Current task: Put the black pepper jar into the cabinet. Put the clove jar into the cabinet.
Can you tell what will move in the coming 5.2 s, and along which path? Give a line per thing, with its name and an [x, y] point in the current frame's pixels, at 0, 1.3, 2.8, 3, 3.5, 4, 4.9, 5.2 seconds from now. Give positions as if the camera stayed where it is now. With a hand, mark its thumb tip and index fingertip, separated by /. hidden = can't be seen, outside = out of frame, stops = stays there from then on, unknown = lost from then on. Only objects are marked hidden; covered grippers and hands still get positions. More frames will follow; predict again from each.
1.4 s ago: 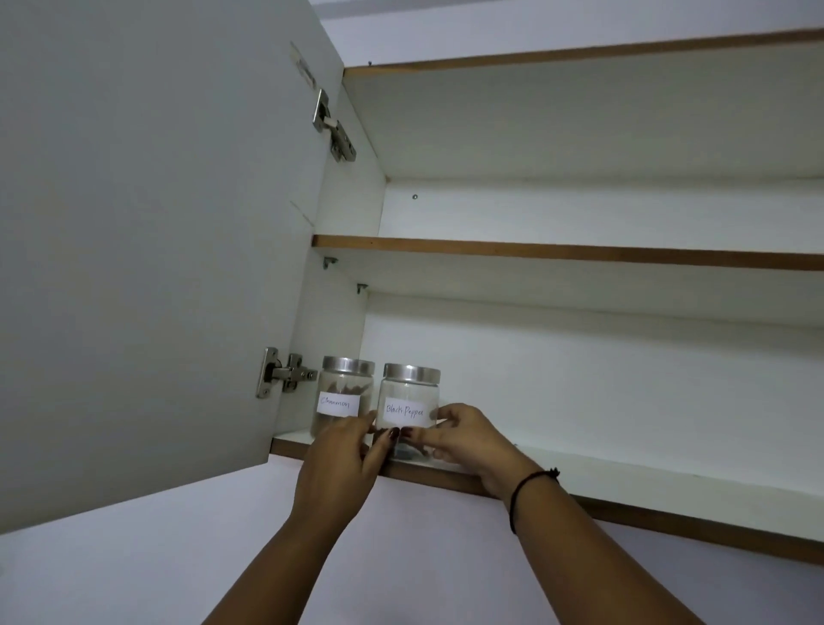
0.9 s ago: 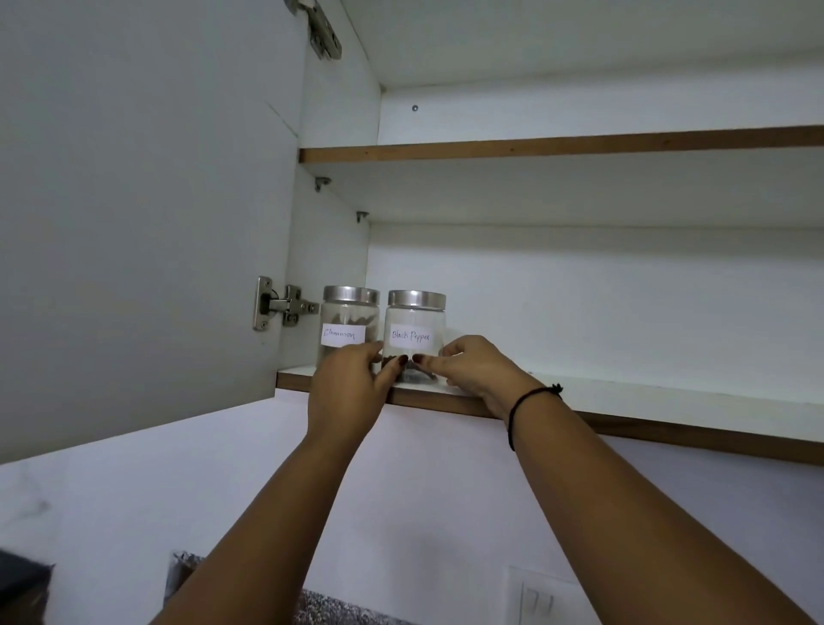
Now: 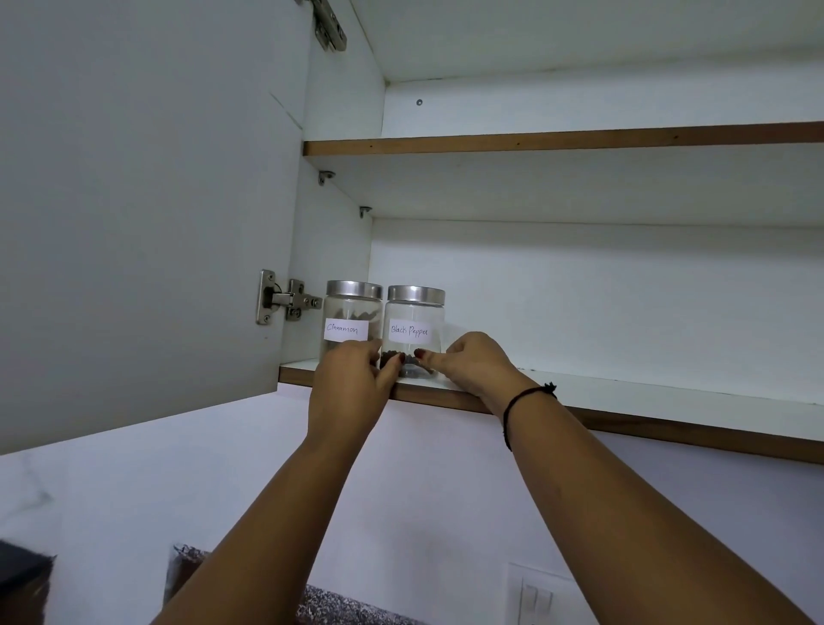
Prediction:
left hand: [396, 352]/[384, 371] [424, 605]/[447, 596] outside outside outside outside outside outside
right hand: [413, 349]/[451, 364] outside outside outside outside outside outside outside

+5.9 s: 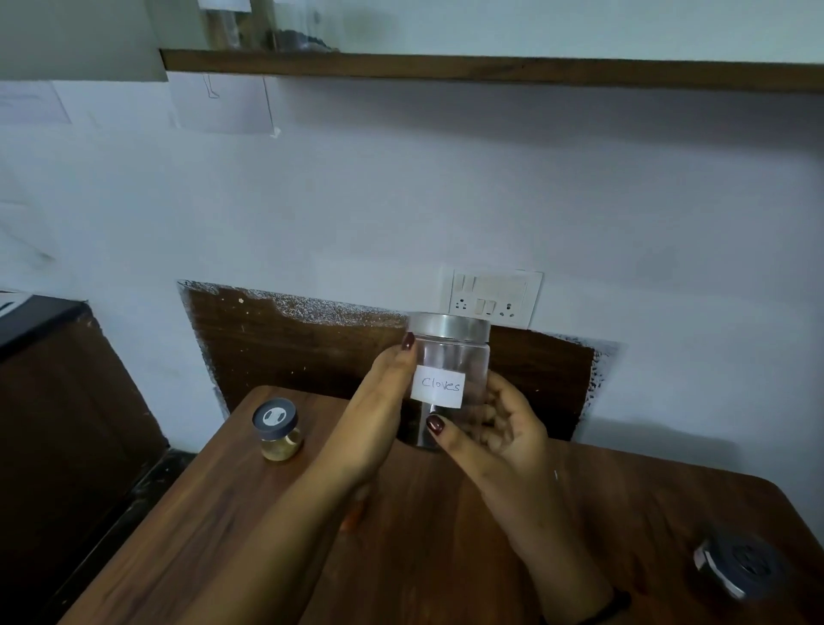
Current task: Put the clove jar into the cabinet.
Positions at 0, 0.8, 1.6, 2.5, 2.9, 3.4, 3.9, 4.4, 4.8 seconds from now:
clove jar with steel lid: [445, 381] [428, 57] outside outside outside stops
left hand: [418, 334]/[443, 348] [405, 92]/[402, 45] [369, 14]/outside [364, 18]/outside [361, 20]/outside [363, 21]/outside [362, 21]/outside [347, 10]/[336, 7] [316, 244]/[324, 232]
right hand: [426, 428]/[462, 368] [411, 114]/[454, 29] [387, 23]/outside [380, 35]/outside [383, 41]/[415, 0] [376, 41]/[414, 25] outside/[425, 26] [407, 2]/[416, 36] [354, 232]/[358, 253]

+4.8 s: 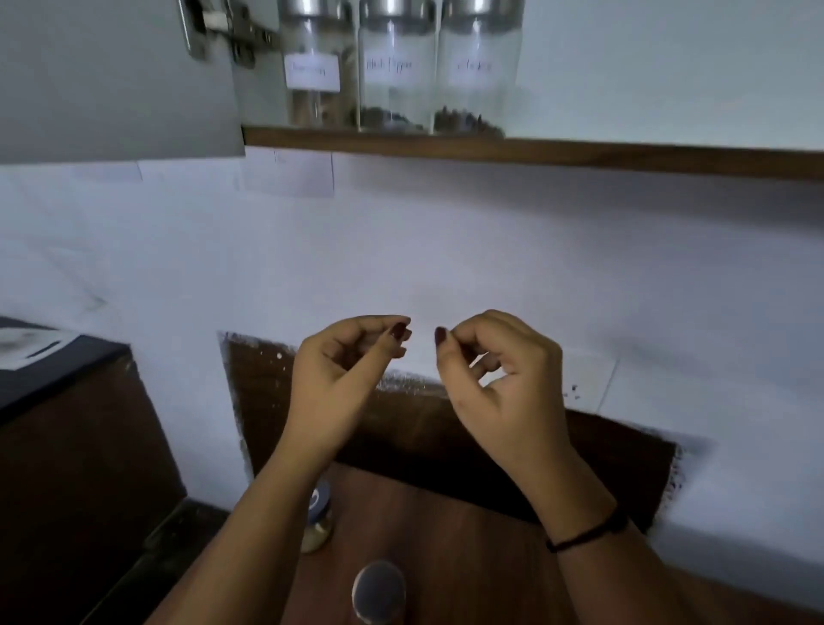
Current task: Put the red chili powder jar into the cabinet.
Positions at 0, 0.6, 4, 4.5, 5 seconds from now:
red chili powder jar with steel lid: [380, 600] [380, 600] [533, 479] [503, 467] [549, 469]
left hand: [392, 336]/[401, 321] [372, 577]/[359, 552] [436, 416]/[464, 421] [426, 427]/[448, 419] [487, 400]/[500, 452]
right hand: [446, 332]/[450, 359] [390, 565]/[393, 533] [555, 531]/[551, 445] [568, 505]/[581, 418] [523, 534]/[567, 411]

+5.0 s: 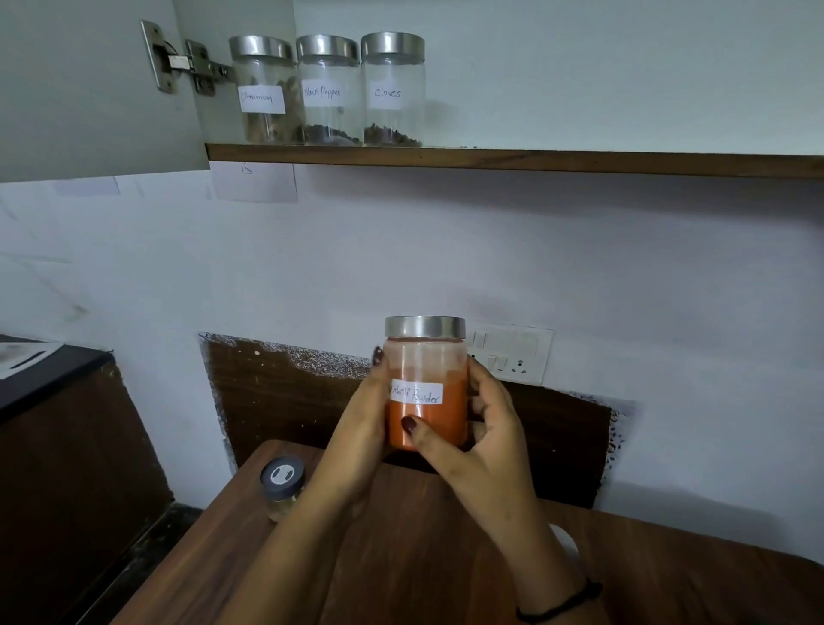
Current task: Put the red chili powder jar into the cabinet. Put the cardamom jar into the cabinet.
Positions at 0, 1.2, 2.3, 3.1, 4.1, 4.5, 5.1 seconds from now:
red chili powder jar with steel lid: [426, 383] [483, 88] [462, 106] [455, 118] stops
left hand: [388, 342]/[417, 393] [454, 119]/[445, 83] [435, 123]/[438, 113] [432, 131]/[438, 118] [502, 394]/[512, 379] [543, 482]/[548, 467] [547, 549]/[553, 518]
right hand: [407, 427]/[451, 351] [468, 108]/[515, 28] [455, 126]/[486, 84] [486, 86]/[496, 103] [570, 400]/[557, 418] [631, 502]/[618, 518] [597, 568]/[598, 551]

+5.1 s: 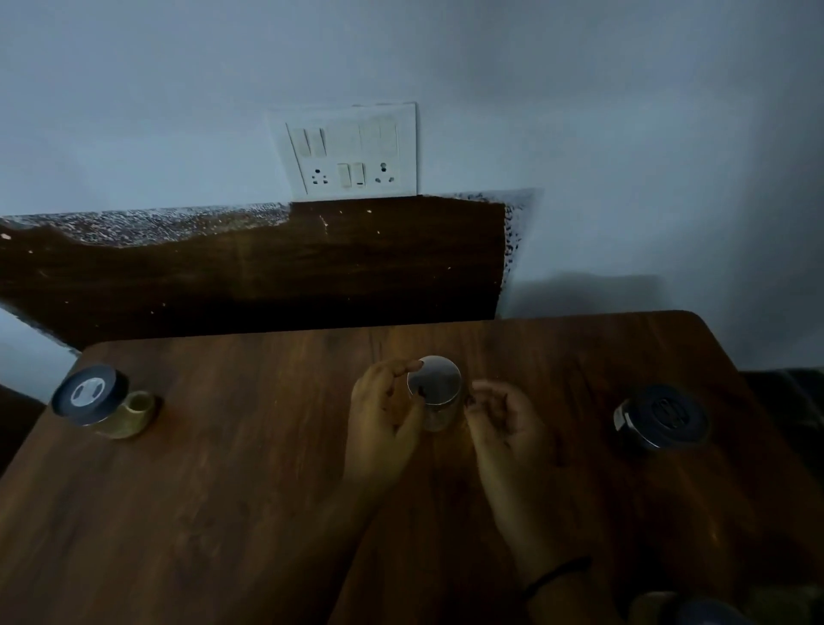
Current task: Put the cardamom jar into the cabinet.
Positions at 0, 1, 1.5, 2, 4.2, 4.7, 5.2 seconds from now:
steel-lidded jar of brown spice labeled cinnamon: [435, 392] [380, 411] [297, 409] [192, 396] [300, 403] [443, 501] hidden
left hand: [416, 395]/[417, 362] [365, 395]/[352, 359] unknown
right hand: [469, 404]/[470, 386] [426, 415]/[429, 384] outside/[266, 620] [182, 483]/[268, 339] unknown

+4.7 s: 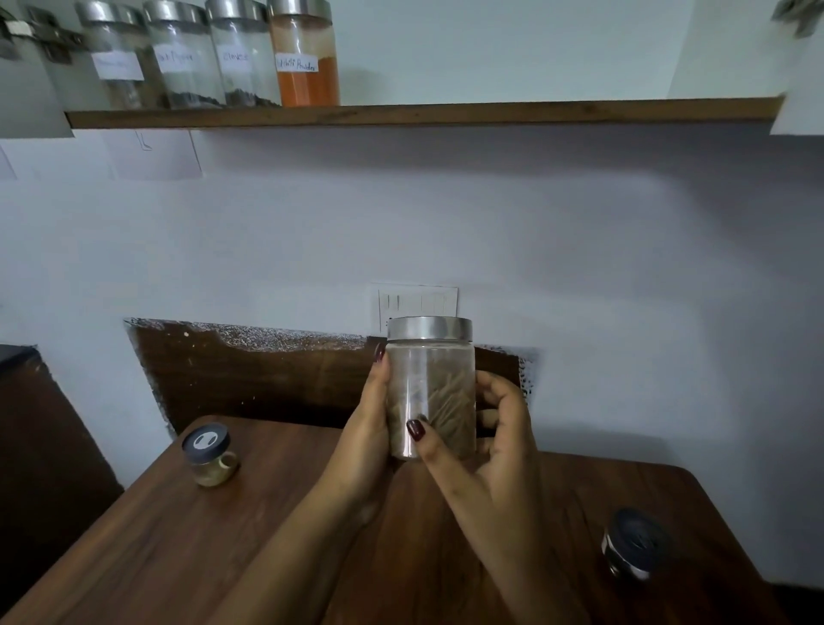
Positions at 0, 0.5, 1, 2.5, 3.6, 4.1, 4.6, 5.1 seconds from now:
steel-lidded jar of brown spice labeled cinnamon: [431, 388] [437, 390] [437, 382] [442, 380] [454, 350] [422, 220] [354, 81] [352, 29]
left hand: [390, 354]/[440, 362] [396, 352]/[449, 357] [402, 364]/[470, 382] [396, 362]/[448, 364] [430, 376]/[433, 343] [396, 252]/[391, 221] [332, 109]/[330, 75] [336, 49]/[327, 27]
right hand: [414, 428]/[468, 372] [438, 425]/[471, 370] [463, 425]/[481, 372] [463, 433]/[477, 391] [455, 391]/[477, 340] [418, 264]/[454, 205] [340, 108]/[384, 65] [343, 56]/[368, 24]

